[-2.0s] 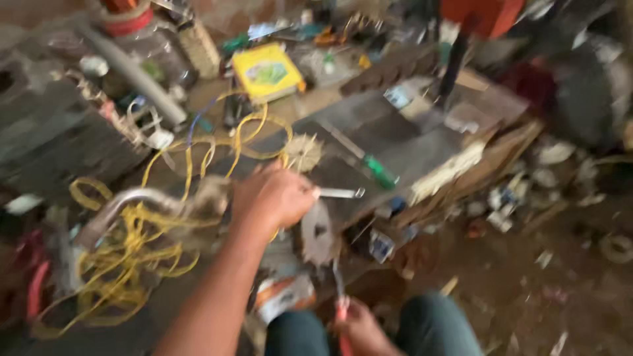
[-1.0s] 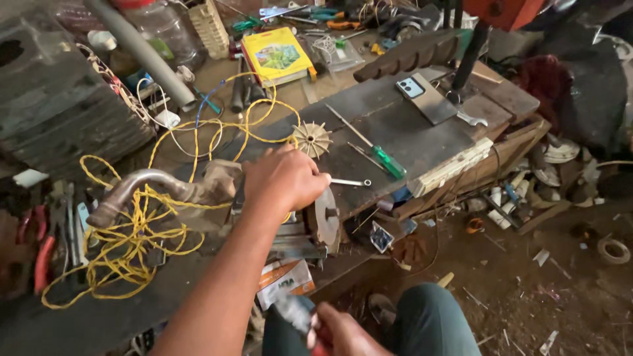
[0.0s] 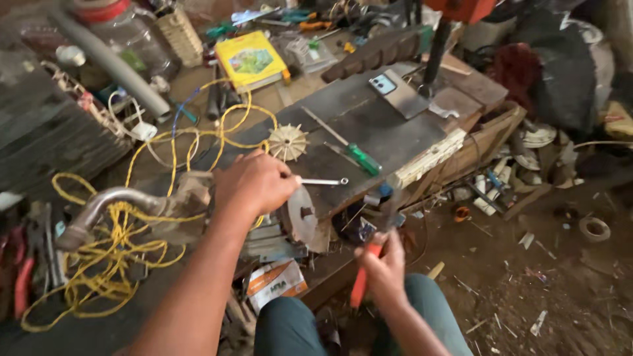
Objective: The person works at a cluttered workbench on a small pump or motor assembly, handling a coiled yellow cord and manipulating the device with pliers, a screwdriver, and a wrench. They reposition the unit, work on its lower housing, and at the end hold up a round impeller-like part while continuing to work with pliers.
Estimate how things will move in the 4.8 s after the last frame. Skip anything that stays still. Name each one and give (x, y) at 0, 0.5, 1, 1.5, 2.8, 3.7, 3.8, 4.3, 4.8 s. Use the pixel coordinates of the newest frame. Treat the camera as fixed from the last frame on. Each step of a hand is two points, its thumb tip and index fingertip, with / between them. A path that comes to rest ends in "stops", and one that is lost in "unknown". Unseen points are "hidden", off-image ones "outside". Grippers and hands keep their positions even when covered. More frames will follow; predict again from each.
red-handled pliers: (374, 249) (361, 251) (356, 256) (335, 298) (307, 302) (353, 285) (344, 299) (331, 307) (370, 286)
round metal motor end cover: (304, 215) (303, 214) (304, 215) (303, 213) (301, 212) (303, 216) (302, 216) (300, 225) (302, 229)
left hand: (297, 185)/(290, 179) (297, 182)/(288, 178) (293, 185)/(288, 179) (293, 183)/(288, 178) (289, 182)/(285, 179) (289, 194)/(293, 180) (292, 196)/(293, 182) (297, 197)/(297, 187) (281, 178)/(269, 160)
right hand: (357, 244)/(368, 235) (344, 264)/(350, 250) (336, 270)/(344, 252) (329, 311)/(335, 302) (314, 305)/(315, 302) (341, 302)/(346, 281) (333, 307)/(341, 289) (308, 289)/(309, 280) (363, 278)/(355, 274)

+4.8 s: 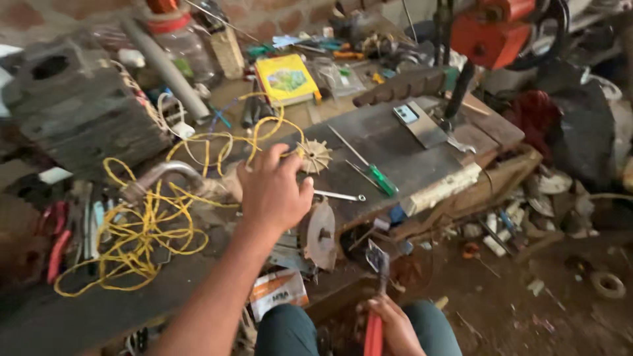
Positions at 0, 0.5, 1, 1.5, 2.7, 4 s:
red-handled pliers: (377, 302) (390, 293) (367, 285) (354, 303) (366, 274) (300, 347)
pump motor with curved metal pipe: (262, 213) (266, 208) (264, 202) (267, 197) (255, 211) (254, 215)
round metal motor end cover: (321, 234) (321, 255) (307, 243) (288, 252) (244, 267) (243, 270)
left hand: (309, 185)/(300, 167) (339, 236)/(318, 205) (303, 206)/(303, 178) (299, 210)/(291, 180) (274, 284)/(210, 250) (269, 282)/(214, 249)
right hand: (370, 293)/(363, 288) (395, 321)/(380, 295) (371, 311)/(364, 278) (350, 314)/(342, 289) (350, 309)/(351, 267) (323, 332)/(316, 313)

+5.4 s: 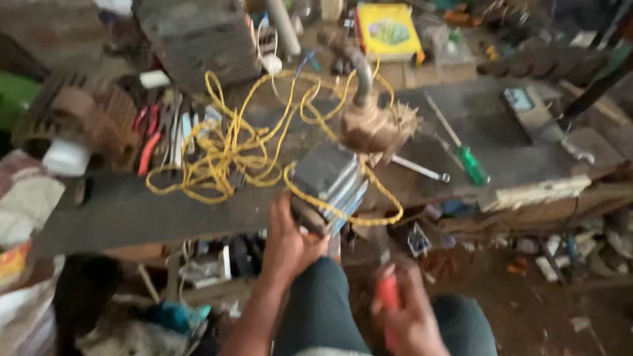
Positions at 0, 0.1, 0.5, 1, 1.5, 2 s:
red-handled pliers: (388, 287) (401, 278) (395, 282) (421, 285) (480, 189) (453, 166)
round metal motor end cover: (309, 216) (308, 218) (281, 254) (240, 263) (240, 276) (258, 291)
left hand: (326, 233)/(287, 188) (326, 234)/(287, 187) (306, 271)/(261, 227) (229, 284)/(242, 242) (209, 294)/(248, 234) (233, 319)/(265, 250)
right hand: (386, 289)/(382, 271) (390, 287)/(388, 266) (382, 297)/(398, 262) (412, 302)/(423, 262) (477, 204)/(482, 177) (453, 178)/(459, 162)

